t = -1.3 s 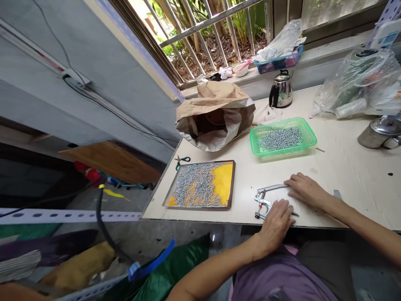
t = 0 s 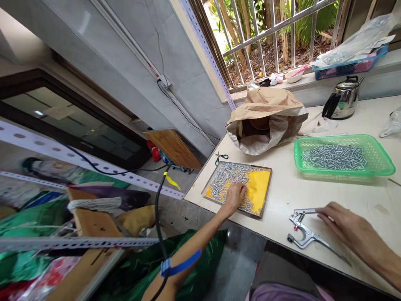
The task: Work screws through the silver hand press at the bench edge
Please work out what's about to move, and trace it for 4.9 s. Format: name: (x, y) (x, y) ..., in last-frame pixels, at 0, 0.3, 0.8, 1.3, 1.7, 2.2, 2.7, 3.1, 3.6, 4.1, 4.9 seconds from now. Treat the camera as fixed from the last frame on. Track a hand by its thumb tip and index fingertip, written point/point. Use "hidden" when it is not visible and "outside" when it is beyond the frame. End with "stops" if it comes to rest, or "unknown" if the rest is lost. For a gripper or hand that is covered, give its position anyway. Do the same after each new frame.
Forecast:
silver hand press pliers: (307, 232) (300, 227) (300, 227) (300, 227) (300, 227) (308, 230) (312, 233) (311, 235) (309, 237) (311, 238) (330, 230)
small silver screw: (243, 186) (263, 194) (255, 202) (245, 194) (265, 208) (294, 226) (295, 231) (293, 234) (293, 237) (294, 233) hidden
left hand: (245, 187)/(246, 191) (265, 192)/(263, 196) (261, 204)/(258, 206) (243, 193)/(244, 196) (266, 208)/(264, 207) (299, 229)/(292, 231) (300, 234)/(289, 237) (300, 241)/(288, 241) (300, 243)/(286, 242) (298, 235)/(291, 235) (333, 237)/(331, 225)
right hand: (322, 211)/(315, 211) (286, 199)/(281, 198) (256, 199)/(258, 205) (248, 188)/(247, 193) (289, 208)/(282, 204) (327, 242)/(322, 240) (329, 242)/(326, 248) (325, 247)/(325, 219) (329, 256)/(323, 216) (331, 252)/(323, 221) (336, 233)/(332, 224)

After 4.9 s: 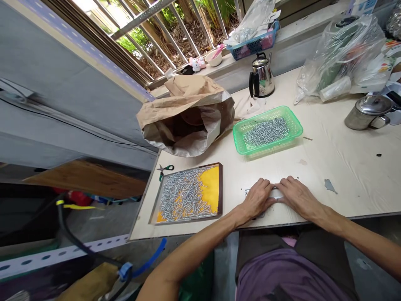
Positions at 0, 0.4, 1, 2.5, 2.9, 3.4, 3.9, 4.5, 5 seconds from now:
silver hand press pliers: (273, 196) (274, 190) (253, 198) (255, 201) (258, 202) (260, 206) (260, 210) (270, 204) (275, 199)
small silver screw: hidden hidden hidden (248, 204) (250, 204) (251, 210) (252, 215) hidden hidden
left hand: (278, 199)/(275, 190) (278, 190)/(274, 189) (278, 202)/(283, 203) (247, 204)/(249, 207) (253, 204)/(249, 211) (257, 211)/(249, 220) (259, 215)/(246, 224) (275, 210)/(276, 188) (277, 202)/(274, 201)
right hand: (279, 195)/(276, 189) (275, 187)/(278, 189) (272, 169)/(272, 173) (272, 200)/(272, 206) (276, 201)/(273, 208) (272, 207)/(265, 184) (275, 206)/(263, 185) (283, 209)/(270, 185) (283, 198)/(282, 205)

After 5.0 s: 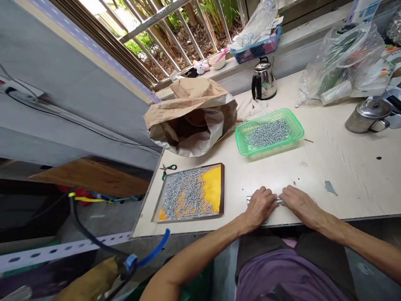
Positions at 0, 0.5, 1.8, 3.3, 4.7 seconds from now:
silver hand press pliers: (276, 200) (258, 206) (252, 212) (261, 208) (271, 204)
small silver screw: hidden hidden (203, 182) (252, 211) hidden
left hand: (278, 203)/(274, 202) (293, 230)/(289, 209) (202, 182)/(202, 183) (256, 213)/(252, 218) (272, 212)/(272, 192)
right hand: (284, 199)/(283, 206) (280, 185)/(277, 182) (263, 195)/(261, 190) (276, 207)/(273, 212) (280, 211)/(272, 192)

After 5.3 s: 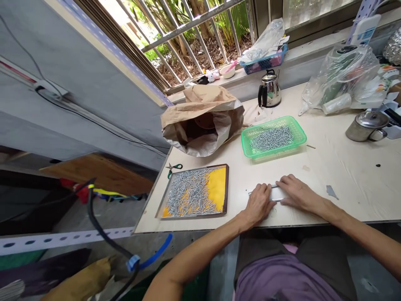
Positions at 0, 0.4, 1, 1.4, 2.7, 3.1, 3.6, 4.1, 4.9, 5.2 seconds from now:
silver hand press pliers: (274, 196) (259, 200) (256, 201) (256, 204) (263, 203) (264, 197) (264, 197) (264, 197) (262, 203) (262, 209)
small silver screw: hidden hidden hidden hidden (205, 193) (211, 196) (203, 196) (234, 205) (253, 209) (254, 214)
left hand: (273, 200)/(273, 191) (290, 220)/(289, 204) (213, 203)/(218, 202) (209, 199)/(210, 205) (206, 195)/(205, 197) (210, 193)/(207, 193) (200, 197)/(201, 187) (234, 206)/(235, 207) (256, 211)/(251, 216) (260, 219)/(250, 222)
right hand: (281, 198)/(279, 191) (277, 175)/(278, 178) (245, 199)/(247, 205) (261, 161)/(260, 155) (273, 203)/(271, 201) (221, 193)/(213, 191) (208, 201)/(200, 198) (235, 208)/(230, 202) (283, 205)/(276, 204) (278, 210)/(272, 196)

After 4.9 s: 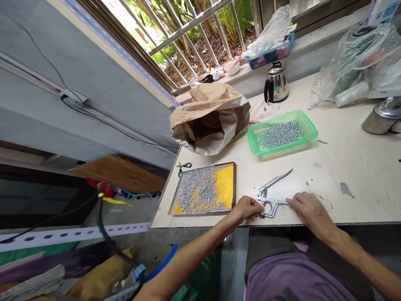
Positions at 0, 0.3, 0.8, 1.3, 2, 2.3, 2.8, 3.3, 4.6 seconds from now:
silver hand press pliers: (272, 201) (272, 207) (271, 207) (278, 203) (287, 198) (269, 196) (272, 202) (269, 197) (252, 204)
left hand: (266, 208)/(260, 213) (270, 217)/(260, 219) (272, 215)/(261, 221) (279, 211)/(279, 197) (290, 201)/(286, 199) (292, 209)/(292, 195) (299, 242)/(298, 228) (220, 200)/(221, 205) (214, 192)/(214, 193)
right hand: (294, 203)/(286, 202) (289, 208)/(282, 194) (289, 210)/(275, 186) (291, 206)/(273, 187) (293, 196)/(294, 200) (291, 186)/(287, 180) (265, 201)/(266, 204) (255, 203)/(257, 206) (205, 193)/(210, 194)

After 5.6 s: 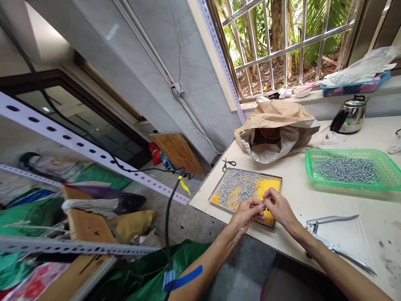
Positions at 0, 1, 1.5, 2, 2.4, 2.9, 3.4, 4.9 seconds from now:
silver hand press pliers: (321, 238) (331, 244) (338, 246) (341, 253) (337, 251) (338, 252) (349, 250) (324, 241)
small silver screw: (263, 202) (311, 243) (312, 244) (317, 253) (315, 253) (313, 253) hidden hidden
left hand: (265, 204)/(262, 204) (316, 244)/(307, 246) (319, 249)/(307, 251) (329, 261)/(307, 258) (327, 261)/(307, 260) (322, 259)/(308, 261) (337, 262)/(339, 234) outside/(371, 274)
right hand: (266, 200)/(264, 199) (361, 262)/(353, 269) (365, 268)/(354, 270) (362, 270)/(349, 262) (350, 272)/(335, 222) (353, 268)/(340, 232) (354, 267)/(341, 234) (340, 219)/(338, 221)

